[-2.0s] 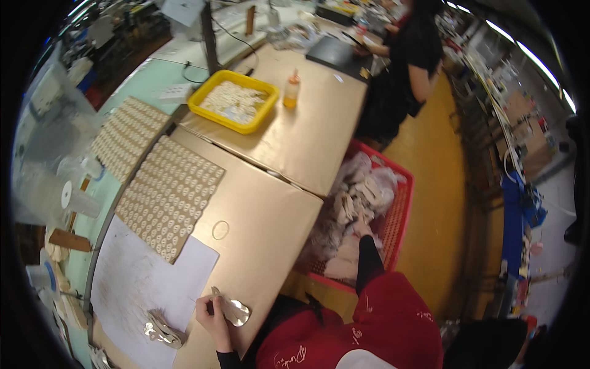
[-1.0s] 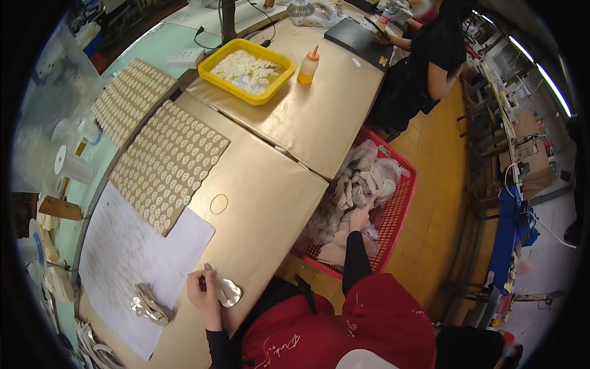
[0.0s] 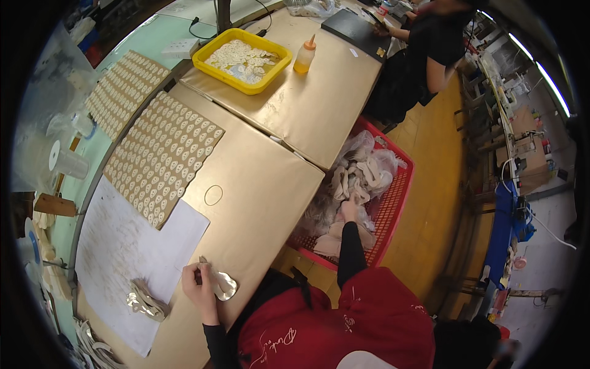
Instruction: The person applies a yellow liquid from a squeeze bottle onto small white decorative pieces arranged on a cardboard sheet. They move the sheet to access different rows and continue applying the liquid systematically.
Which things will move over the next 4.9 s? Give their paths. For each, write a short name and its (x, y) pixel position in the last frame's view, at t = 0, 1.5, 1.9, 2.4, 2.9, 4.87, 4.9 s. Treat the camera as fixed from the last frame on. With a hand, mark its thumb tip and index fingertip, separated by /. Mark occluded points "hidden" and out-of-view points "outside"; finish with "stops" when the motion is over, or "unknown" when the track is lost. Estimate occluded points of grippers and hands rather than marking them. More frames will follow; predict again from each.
bundle of beige U-shaped pieces: hidden (363, 175) (370, 150) (286, 141) stops
banded beige bundle with shiny end: hidden hidden (390, 130) (311, 104) (303, 108) stops
right hand: (350, 204)/(363, 189) (366, 185)/(367, 184) (396, 148)/(397, 142) (322, 127)/(322, 120) (336, 195)/(340, 191) (268, 179)/(272, 160) (268, 179)/(272, 160)

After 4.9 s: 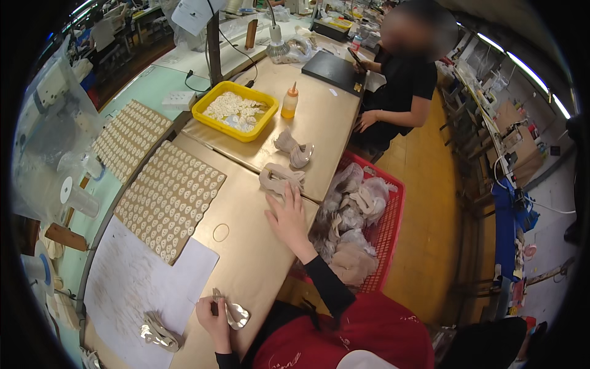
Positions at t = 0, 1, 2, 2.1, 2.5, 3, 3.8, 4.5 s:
single gold U-shaped leather piece: (235, 315) (235, 312) (233, 312) (233, 312) (233, 312) (226, 305) (226, 302) (223, 284)
left hand: (222, 301)/(217, 303) (222, 298)/(219, 301) (219, 302)/(218, 304) (220, 302)/(218, 304) (218, 300)/(217, 304) (219, 301)/(204, 291) (225, 297)/(209, 286) (219, 298)/(206, 286)
right hand: (269, 213)/(271, 196) (269, 209)/(271, 193) (269, 209)/(271, 192) (269, 209)/(271, 192) (269, 210)/(272, 194) (222, 291)/(221, 287) (225, 289)/(227, 288) (230, 267)/(233, 268)

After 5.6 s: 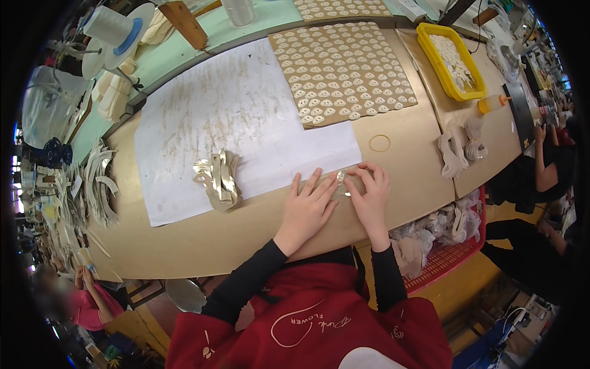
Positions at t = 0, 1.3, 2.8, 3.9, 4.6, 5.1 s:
single gold U-shaped leather piece: (337, 185) (323, 189) hidden hidden hidden hidden
stack of gold leather pieces: (218, 178) (218, 178) (228, 174) (229, 172) (301, 177) (304, 204)
left hand: (334, 201)/(336, 182) (315, 206)/(297, 181) (227, 190)/(208, 185) (237, 203)/(237, 179) (293, 196)/(299, 172) (297, 226)/(301, 200)
right hand: (349, 182)/(354, 174) (370, 165)/(370, 163) (380, 155)/(384, 147) (385, 147)/(385, 135) (336, 190)/(326, 169) (311, 205)/(311, 170)

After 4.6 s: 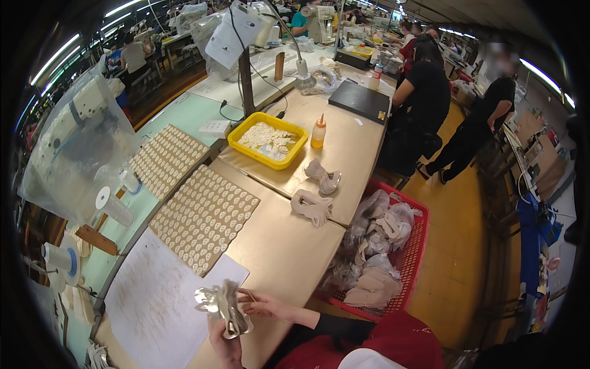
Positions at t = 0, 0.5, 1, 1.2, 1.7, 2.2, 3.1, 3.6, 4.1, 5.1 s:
stack of gold leather pieces: (224, 307) (241, 322) (237, 335) (237, 334) (232, 329) (257, 329) (258, 334) (248, 312) hidden hidden
left hand: (222, 322)/(218, 305) (246, 338)/(238, 321) (244, 340)/(240, 325) (245, 340)/(242, 328) (249, 339)/(242, 323) (259, 336)/(261, 327) (267, 339)/(266, 336) (203, 321)/(214, 324) (207, 325)/(214, 328) (244, 319)/(235, 309)
right hand: (249, 301)/(238, 291) (237, 321)/(224, 299) (230, 333)/(216, 316) (230, 330)/(217, 314) (246, 333)/(234, 311) (273, 365)/(252, 364) (252, 334)/(248, 327) (256, 287)/(258, 287) (361, 246)/(354, 247) (224, 340)/(220, 339)

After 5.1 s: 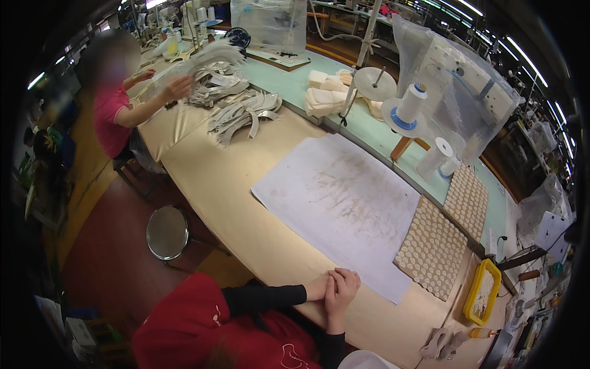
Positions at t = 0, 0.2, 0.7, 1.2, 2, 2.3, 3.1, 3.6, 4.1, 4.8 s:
left hand: (340, 290)/(349, 281) (343, 290)/(351, 282) (335, 280)/(344, 270) (338, 284)/(348, 274) (348, 292)/(354, 287) (354, 288)/(352, 286) (356, 288)/(354, 287) (354, 291)/(354, 287) stops
right hand: (331, 278)/(332, 274) (331, 278)/(332, 274) (323, 274)/(325, 271) (321, 275)/(323, 272) (325, 279)/(329, 271) outside (261, 337)/(255, 329) (315, 300)/(320, 283) stops

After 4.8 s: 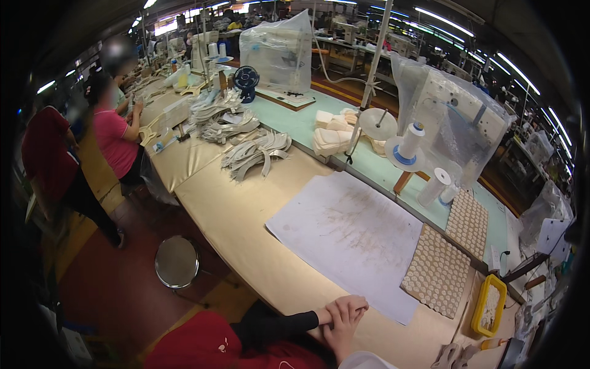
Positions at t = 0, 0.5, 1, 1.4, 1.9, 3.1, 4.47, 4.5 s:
right hand: (326, 323)/(328, 308) (323, 323)/(325, 308) (320, 324)/(323, 307) (319, 321)/(324, 307) (326, 320)/(330, 303) (428, 334)/(431, 329) (399, 328)/(409, 318) (400, 325)/(411, 315)

